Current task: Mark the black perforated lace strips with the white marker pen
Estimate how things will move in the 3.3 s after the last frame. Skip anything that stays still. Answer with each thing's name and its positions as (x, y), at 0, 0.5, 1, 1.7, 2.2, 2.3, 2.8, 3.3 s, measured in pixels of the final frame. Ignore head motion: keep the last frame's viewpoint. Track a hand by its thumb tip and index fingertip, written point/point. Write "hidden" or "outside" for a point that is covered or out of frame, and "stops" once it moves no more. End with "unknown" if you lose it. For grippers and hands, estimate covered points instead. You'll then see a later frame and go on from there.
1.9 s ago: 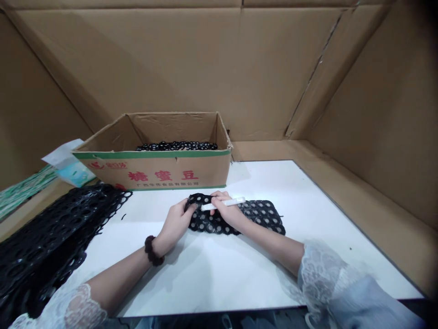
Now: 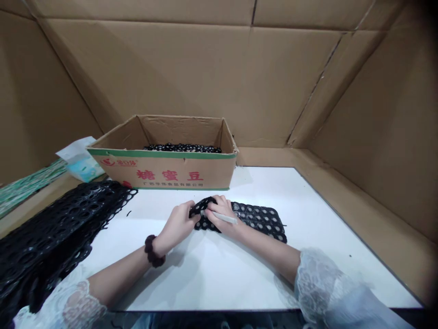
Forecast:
white marker pen: (222, 217) (225, 211) (221, 214) (223, 211) stops
right hand: (206, 210)/(206, 216) (214, 207)/(215, 220) (210, 207)/(212, 220) (211, 207)/(214, 221) stops

